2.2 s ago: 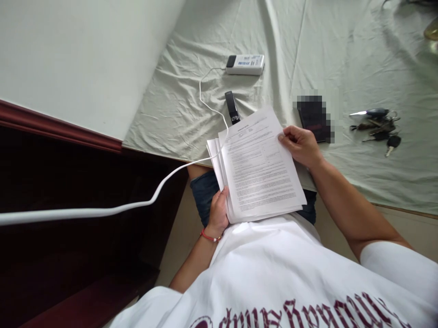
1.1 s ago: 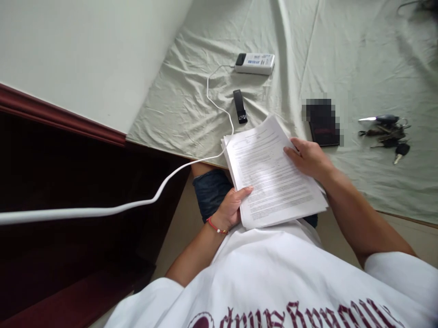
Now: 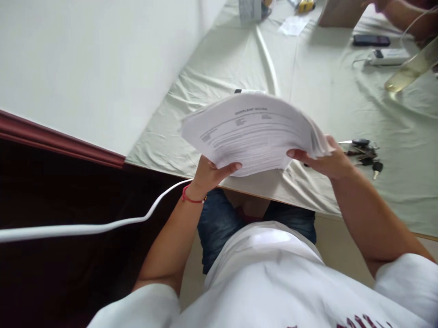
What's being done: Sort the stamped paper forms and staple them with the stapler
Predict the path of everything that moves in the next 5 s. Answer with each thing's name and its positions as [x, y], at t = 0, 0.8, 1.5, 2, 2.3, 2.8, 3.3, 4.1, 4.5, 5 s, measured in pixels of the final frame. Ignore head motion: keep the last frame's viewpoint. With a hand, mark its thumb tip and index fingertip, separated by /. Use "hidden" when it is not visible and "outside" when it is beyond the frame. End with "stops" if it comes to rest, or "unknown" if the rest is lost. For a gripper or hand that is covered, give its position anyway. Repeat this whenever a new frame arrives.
stack of printed paper forms: [255, 135] [285, 159] [262, 178] [266, 180] [265, 178] [262, 173] [260, 173] [257, 173] [258, 179] [250, 193]
black stapler: [238, 130] [238, 130] [238, 130] [238, 130] [238, 130] [238, 130] [238, 130] [239, 137] [238, 138] [237, 120]
left hand: [244, 165]/[233, 146] [246, 169]/[237, 161] [241, 176]/[247, 180] [239, 172]/[245, 178] [235, 172]/[238, 181] [237, 167]/[238, 176] [235, 169]/[235, 178] [240, 165]/[243, 175] [242, 173]/[246, 184] [230, 197]/[235, 197]

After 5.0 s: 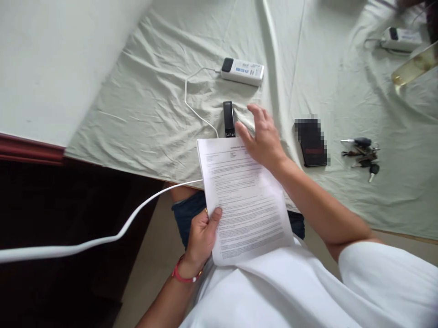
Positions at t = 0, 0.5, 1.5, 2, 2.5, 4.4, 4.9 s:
stack of printed paper forms: [245, 200] [225, 179] [244, 156] [242, 158] [243, 160] hidden hidden
left hand: [221, 209]/[226, 205] [205, 205]/[210, 196] [209, 209]/[214, 202] [204, 213]/[212, 206] stops
right hand: [235, 124]/[239, 103] [262, 157]/[255, 149] [268, 140]/[267, 146] [271, 137]/[273, 136] [267, 142]/[271, 147] unknown

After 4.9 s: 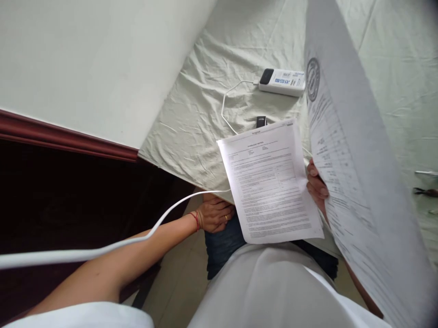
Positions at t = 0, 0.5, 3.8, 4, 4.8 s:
stack of printed paper forms: hidden [277, 178] hidden hidden [274, 187]

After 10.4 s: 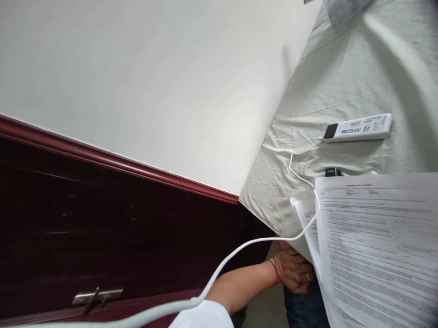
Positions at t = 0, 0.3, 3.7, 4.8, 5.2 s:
stack of printed paper forms: hidden hidden [383, 274] [370, 296] [355, 287]

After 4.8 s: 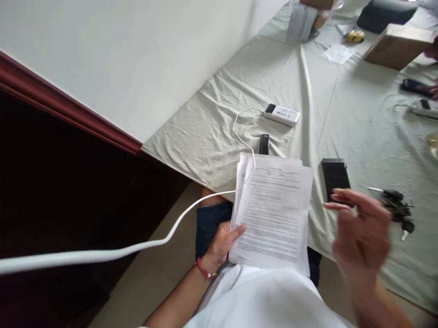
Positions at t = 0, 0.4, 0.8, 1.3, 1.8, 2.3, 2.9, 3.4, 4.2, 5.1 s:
stack of printed paper forms: [270, 211] [263, 210] [258, 213] [262, 210] [285, 212] [270, 214] [265, 214] [288, 237] [312, 106] [306, 170]
left hand: [248, 225]/[250, 225] [232, 214]/[236, 216] [236, 221]/[237, 219] [238, 224]/[236, 219] [232, 217]/[234, 210] [229, 215]/[236, 214] [237, 218]/[240, 211] [263, 236]/[267, 235] [272, 177]/[259, 150] [269, 198]/[263, 183]

